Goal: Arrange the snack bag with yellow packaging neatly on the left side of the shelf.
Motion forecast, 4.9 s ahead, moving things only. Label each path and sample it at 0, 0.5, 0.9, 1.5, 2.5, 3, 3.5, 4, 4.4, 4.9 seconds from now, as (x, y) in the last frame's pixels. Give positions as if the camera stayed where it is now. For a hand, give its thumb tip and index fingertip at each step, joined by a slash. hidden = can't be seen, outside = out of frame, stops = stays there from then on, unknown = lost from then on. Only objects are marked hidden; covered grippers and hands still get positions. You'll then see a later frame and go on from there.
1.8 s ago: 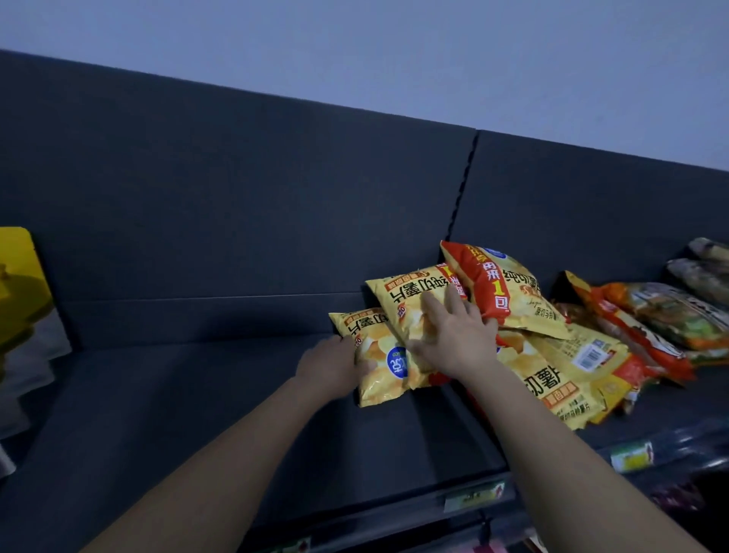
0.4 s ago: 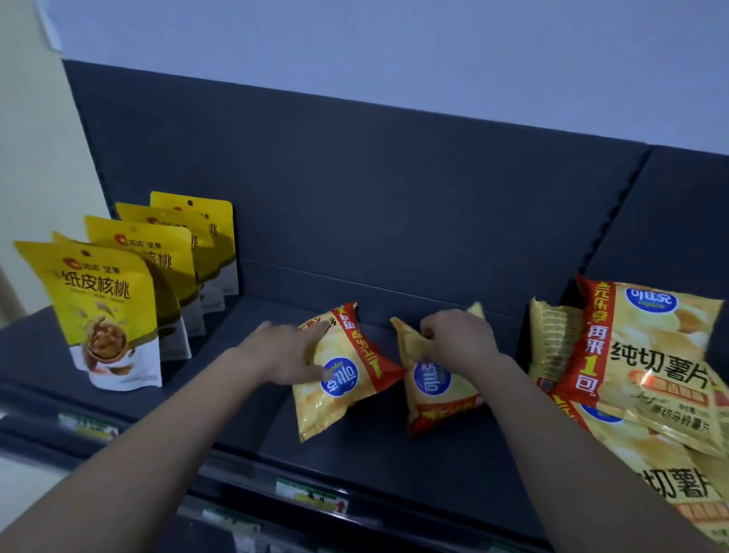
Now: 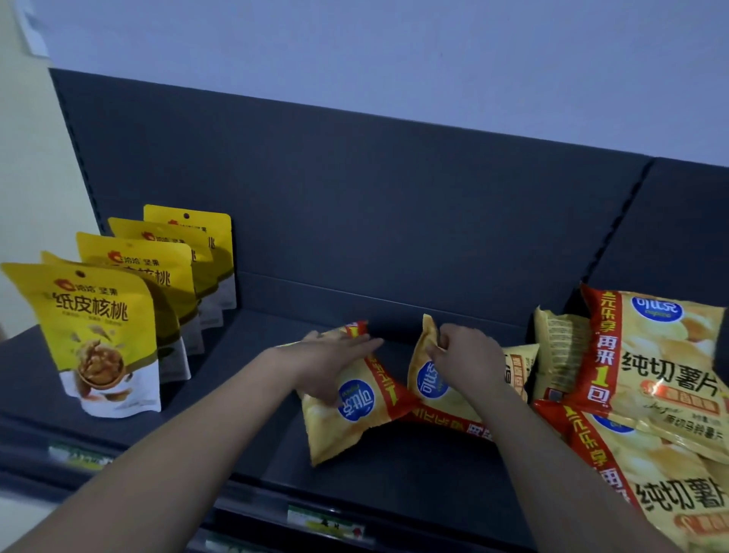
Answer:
yellow potato chip bag: (347, 393) (294, 393) (293, 350) (313, 305) (312, 295) (312, 293) (314, 278) stops
yellow potato chip bag: (465, 390) (442, 422) (397, 352) (389, 309) (399, 308) (399, 309) (410, 297) stops
yellow potato chip bag: (655, 367) (655, 367) (655, 367) (655, 367) (655, 367) (655, 367) (655, 367) (639, 359) (646, 365) (659, 343)
yellow potato chip bag: (655, 485) (655, 485) (655, 485) (655, 485) (655, 485) (655, 485) (655, 485) (655, 485) outside (707, 501)
left hand: (340, 401)/(378, 337) (323, 363)/(303, 347) (303, 312)/(285, 315) (305, 299)/(292, 293) (306, 303)/(289, 280) (310, 295)/(273, 251) (430, 309)/(427, 262) (584, 422)/(571, 364) (618, 451)/(546, 406) (588, 422)/(567, 401)
right hand: (429, 340)/(444, 352) (429, 361)/(432, 365) (428, 303)/(435, 316) (403, 302)/(412, 309) (414, 302)/(420, 313) (416, 316)/(443, 302) (502, 330)/(536, 299) (648, 366)/(720, 377) (653, 372)/(680, 378) (662, 359)/(684, 352)

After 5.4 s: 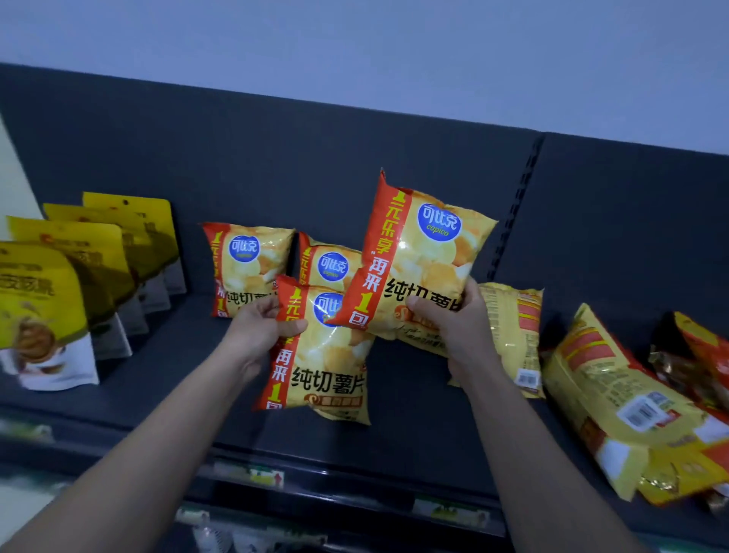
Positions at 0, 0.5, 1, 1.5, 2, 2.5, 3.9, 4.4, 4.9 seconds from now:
yellow potato chip bag: (419, 265) (332, 317) (325, 320) (324, 316) stops
yellow potato chip bag: (319, 351) (237, 310) (239, 302) (243, 300) (247, 305) (233, 300) stops
yellow potato chip bag: (510, 336) (510, 336) (510, 336) (510, 336) (510, 336) (510, 336) (492, 354) (487, 359) (470, 356)
yellow potato chip bag: (615, 399) (615, 399) (615, 399) (615, 399) (615, 399) (615, 399) (613, 352) (564, 357) (569, 334)
left hand: (308, 325)/(300, 306) (210, 293)/(207, 274) (222, 323)/(215, 283) (220, 318)/(191, 262) (239, 276)/(201, 223) (401, 302)/(404, 249) (475, 311)/(475, 328) (497, 330)/(463, 336) (462, 335)/(415, 266)
right hand: (406, 300)/(434, 273) (320, 352)/(355, 316) (318, 352)/(339, 320) (322, 341)/(345, 320) (346, 348)/(381, 307) (497, 367)/(524, 332) (686, 296)/(669, 317) (579, 325)/(600, 335) (614, 331)/(660, 348)

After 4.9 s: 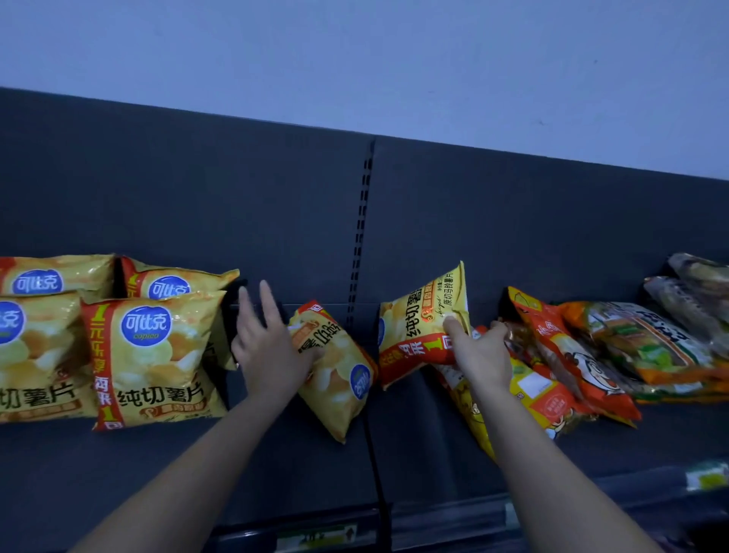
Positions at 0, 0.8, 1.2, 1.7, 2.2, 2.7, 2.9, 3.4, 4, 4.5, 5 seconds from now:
yellow potato chip bag: (330, 367) (320, 408) (323, 426) (305, 420) (145, 421) outside outside (1, 405) (4, 405) outside outside
yellow potato chip bag: (424, 325) (417, 374) (427, 379) (417, 346) (303, 339) (147, 390) (133, 409) (146, 407) (141, 408) stops
orange snack bag with cow cartoon: (526, 397) (526, 397) (526, 397) (526, 397) (526, 397) (526, 397) (526, 397) (526, 397) (526, 397) (526, 397) (484, 374)
left hand: (324, 345)/(261, 281) (356, 354)/(318, 349) (344, 386)/(321, 387) (315, 392)/(268, 358) (123, 435)/(78, 356) outside outside outside outside (47, 337)/(15, 272) (350, 370)/(352, 317)
right hand: (453, 316)/(492, 324) (419, 352)/(446, 355) (412, 358)/(430, 356) (413, 356)/(430, 333) (301, 380)/(323, 339) (139, 436)/(174, 381) (137, 443)/(154, 400) (113, 438)/(177, 384) (111, 449)/(185, 378) (245, 411)/(281, 360) (448, 416)/(460, 375)

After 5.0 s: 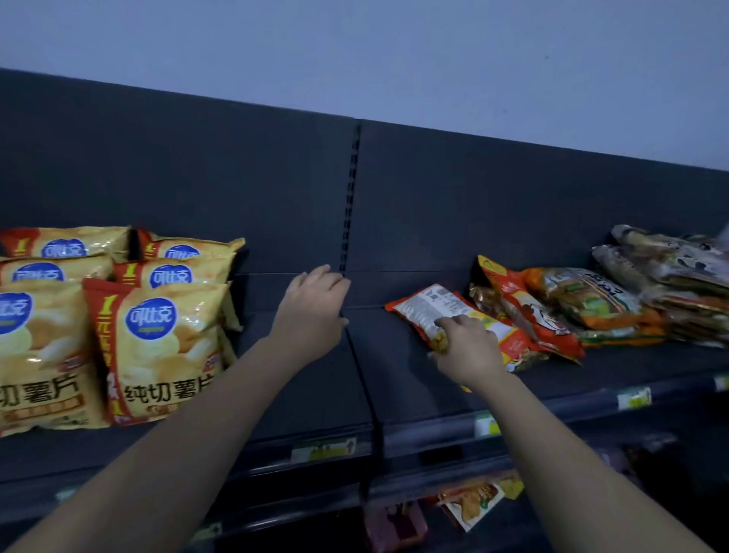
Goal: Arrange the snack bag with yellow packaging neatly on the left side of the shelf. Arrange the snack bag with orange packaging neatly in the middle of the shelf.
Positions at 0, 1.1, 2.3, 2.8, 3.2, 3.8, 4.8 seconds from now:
orange snack bag with cow cartoon: (458, 325) (426, 347) (355, 304) (323, 284) (307, 268) (311, 221) (321, 217)
orange snack bag with bee cartoon: (511, 358) (511, 358) (462, 348) (442, 350) (422, 305) (352, 270) (332, 277)
left hand: (348, 312)/(349, 270) (425, 339)/(444, 298) (375, 307)/(365, 285) (329, 289)/(321, 269) (311, 275)/(302, 257) (304, 248)/(307, 271) (313, 299)/(295, 281)
right hand: (428, 351)/(437, 320) (485, 333)/(473, 322) (440, 333)/(452, 328) (427, 332)/(436, 324) (426, 293)/(419, 286) (357, 276)/(359, 266) (344, 303)/(348, 297)

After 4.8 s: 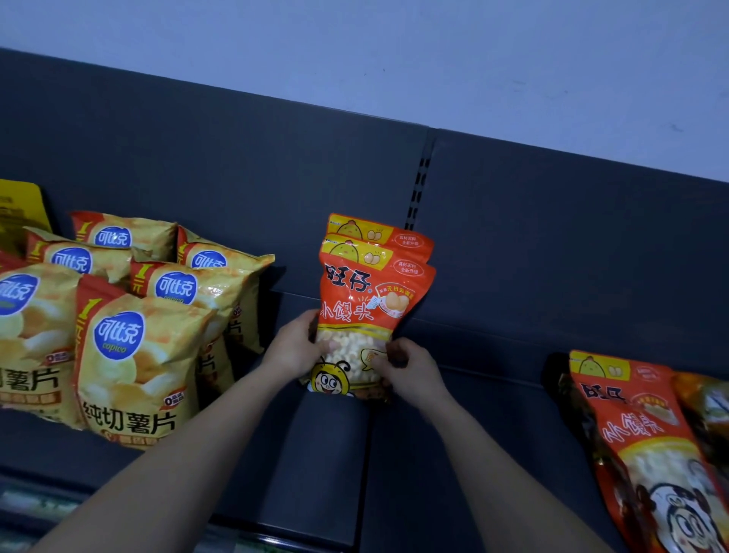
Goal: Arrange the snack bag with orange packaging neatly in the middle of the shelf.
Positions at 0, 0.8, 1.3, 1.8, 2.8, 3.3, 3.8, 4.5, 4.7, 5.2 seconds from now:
orange snack bag with cow cartoon: (649, 454) (649, 454) (649, 454) (649, 454) (622, 459) (540, 424) (491, 341) (487, 332) (488, 336) (455, 359)
orange snack bag with bee cartoon: hidden hidden hidden hidden (714, 463) (639, 469) (585, 468) (599, 489) (606, 489) (607, 416)
left hand: (337, 340)/(325, 312) (334, 341)/(326, 320) (342, 335)/(324, 299) (417, 328)/(411, 278) (662, 486)/(614, 465) (560, 443)/(519, 411) (494, 376)/(470, 327) (485, 371)/(460, 317) (490, 378)/(460, 325) (465, 406)/(434, 368)
right hand: (370, 357)/(376, 351) (406, 325)/(396, 326) (403, 324)/(400, 322) (489, 354)/(495, 340) (681, 502)/(669, 471) (652, 463)/(674, 458) (581, 453)/(584, 403) (575, 430)/(598, 440) (589, 439)/(600, 433) (619, 382)/(647, 408)

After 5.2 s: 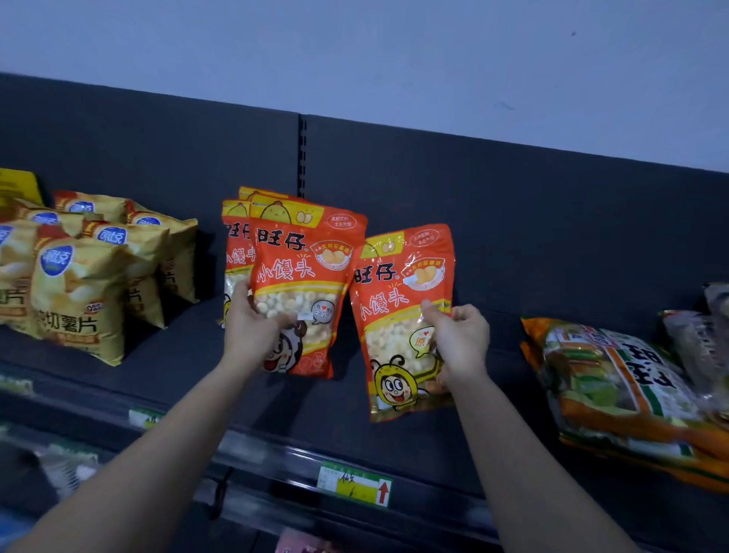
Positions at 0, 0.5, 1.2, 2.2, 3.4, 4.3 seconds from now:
orange snack bag with cow cartoon: (302, 285) (251, 284) (221, 287) (250, 219) stops
orange snack bag with bee cartoon: (402, 322) (348, 295) (237, 290) (225, 301) (239, 299) (231, 304)
left hand: (295, 314)/(271, 284) (242, 314)/(224, 289) (220, 319)/(220, 301) (211, 328)/(207, 307) (210, 358)/(205, 323) (201, 364)/(195, 326)
right hand: (424, 301)/(442, 319) (374, 283)/(388, 304) (270, 284)/(280, 301) (229, 332)/(253, 320) (233, 361)/(260, 325) (240, 364)/(273, 320)

